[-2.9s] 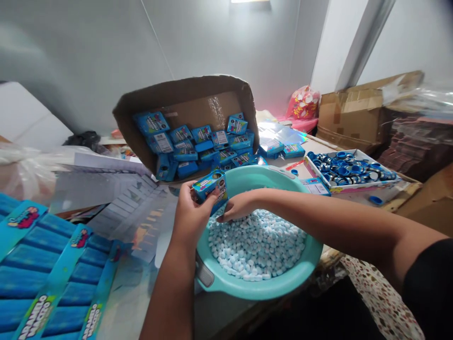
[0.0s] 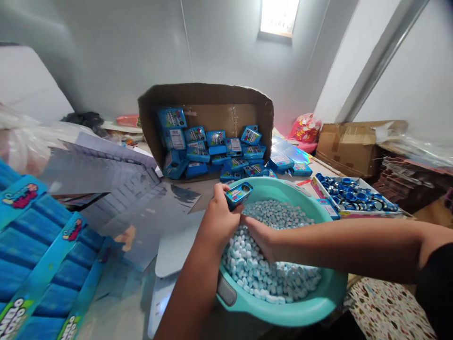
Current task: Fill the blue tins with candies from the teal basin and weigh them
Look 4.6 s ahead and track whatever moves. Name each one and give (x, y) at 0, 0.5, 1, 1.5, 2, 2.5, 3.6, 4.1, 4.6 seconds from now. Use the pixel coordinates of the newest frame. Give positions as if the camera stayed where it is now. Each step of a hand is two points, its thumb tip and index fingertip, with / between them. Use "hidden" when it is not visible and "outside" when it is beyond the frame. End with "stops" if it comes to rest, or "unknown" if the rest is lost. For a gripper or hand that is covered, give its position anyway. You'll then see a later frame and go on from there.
handful of pale blue candies: hidden hidden hidden (254, 172) (259, 172) (258, 174) (257, 178) (257, 181) (256, 174)
left hand: (241, 206)/(231, 191) (241, 203)/(231, 189) (242, 207)/(233, 193) (245, 207)/(236, 197) (247, 208)/(236, 198) (246, 206)/(235, 195) (247, 206)/(240, 191) (248, 206)/(241, 191) (246, 204)/(237, 191)

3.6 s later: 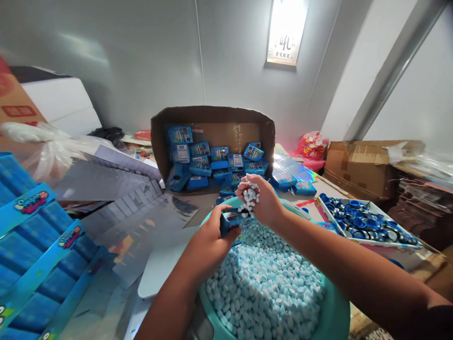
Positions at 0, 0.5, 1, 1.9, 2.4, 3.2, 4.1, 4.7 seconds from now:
blue candy tin: (234, 220) (235, 221) (233, 219) (223, 215) (221, 214) (221, 214) (216, 209) (222, 212)
left hand: (238, 226)/(234, 210) (239, 226)/(234, 209) (237, 224)/(231, 209) (228, 215)/(218, 201) (229, 214)/(218, 201) (228, 214)/(216, 201) (224, 208)/(207, 196) (228, 214)/(216, 200)
right hand: (246, 175)/(245, 180) (245, 176)/(242, 184) (243, 180)/(240, 189) (232, 185)/(228, 198) (228, 200)/(225, 201) (230, 191)/(225, 201) (222, 257)/(226, 251) (224, 318)/(218, 266)

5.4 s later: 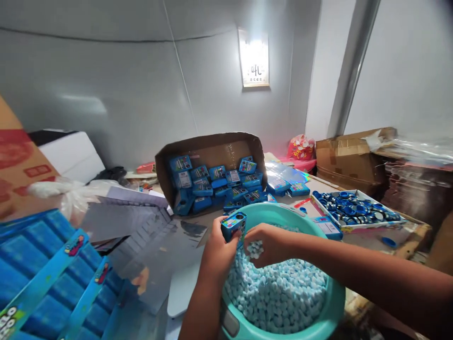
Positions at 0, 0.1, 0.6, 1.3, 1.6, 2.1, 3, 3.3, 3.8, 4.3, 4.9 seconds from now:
handful of pale blue candies: (254, 249) (254, 236) (247, 204) (248, 209) (247, 209) (247, 210) (247, 214) (247, 215) (244, 216) hidden hidden
left hand: (237, 231)/(228, 218) (238, 232)/(229, 219) (245, 234)/(237, 221) (246, 235)/(239, 222) (247, 234)/(240, 222) (246, 235)/(240, 222) (246, 235)/(239, 222) (245, 236)/(238, 223) (243, 232)/(233, 220) (244, 233)/(236, 221) (241, 225)/(230, 219)
right hand: (254, 263)/(248, 258) (251, 249)/(246, 243) (237, 197)/(242, 196) (240, 198)/(244, 197) (239, 198)/(243, 198) (239, 199)/(243, 200) (241, 199)/(243, 202) (240, 200)/(241, 204) (239, 199)/(237, 207) (238, 201)/(238, 211) (236, 202)/(237, 211)

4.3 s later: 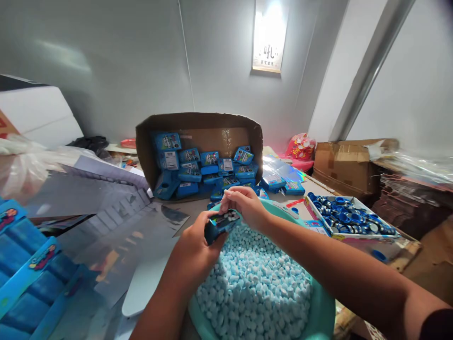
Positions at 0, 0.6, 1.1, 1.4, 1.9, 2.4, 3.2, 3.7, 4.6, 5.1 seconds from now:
blue candy tin: (222, 226) (216, 224) (212, 226) (214, 226) (207, 220) (206, 222) (207, 221) (208, 219) (147, 256) (146, 259)
left hand: (226, 231)/(220, 216) (225, 221)/(214, 212) (220, 221)/(209, 210) (222, 222)/(210, 210) (215, 219)/(201, 205) (213, 219)/(201, 205) (214, 219)/(201, 205) (216, 218)/(202, 205) (148, 261)/(141, 229) (65, 243)/(99, 232)
right hand: (224, 192)/(224, 205) (222, 194)/(222, 204) (220, 198)/(217, 204) (219, 205)/(213, 205) (220, 201)/(216, 201) (221, 198)/(213, 204) (219, 195)/(213, 203) (223, 190)/(220, 203) (225, 283)/(209, 253) (228, 271)/(220, 257)

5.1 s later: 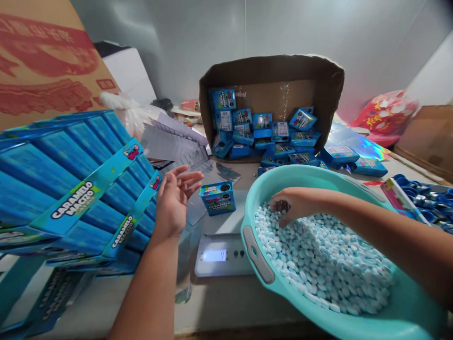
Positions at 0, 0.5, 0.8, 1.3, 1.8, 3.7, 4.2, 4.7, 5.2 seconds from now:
blue cardboard display tray: hidden hidden hidden hidden hidden hidden hidden (34, 121) (164, 221)
left hand: (172, 171)/(187, 169) (169, 169)/(187, 172) (173, 172)/(178, 169) (235, 196)/(227, 177) (232, 199)/(228, 181) unknown
right hand: (282, 228)/(273, 214) (286, 222)/(283, 219) (287, 217)/(284, 216) (288, 221)/(279, 220) (288, 221)/(276, 221) unknown

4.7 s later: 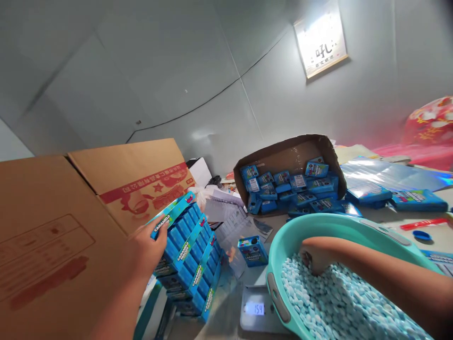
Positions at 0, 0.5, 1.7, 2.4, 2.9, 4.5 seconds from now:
blue candy tin: (253, 251) (253, 251) (233, 234) (231, 240) (232, 238) (227, 248)
blue cardboard display tray: (173, 215) (219, 271) (233, 281) stops
left hand: (165, 222)/(164, 216) (231, 302)/(235, 287) (244, 234)/(239, 227) (236, 236)/(231, 231) (239, 235)/(227, 225) unknown
right hand: (310, 274)/(305, 267) (322, 275)/(308, 270) (321, 277)/(309, 272) (321, 278)/(309, 271) (321, 277)/(308, 271) (297, 204)/(294, 198)

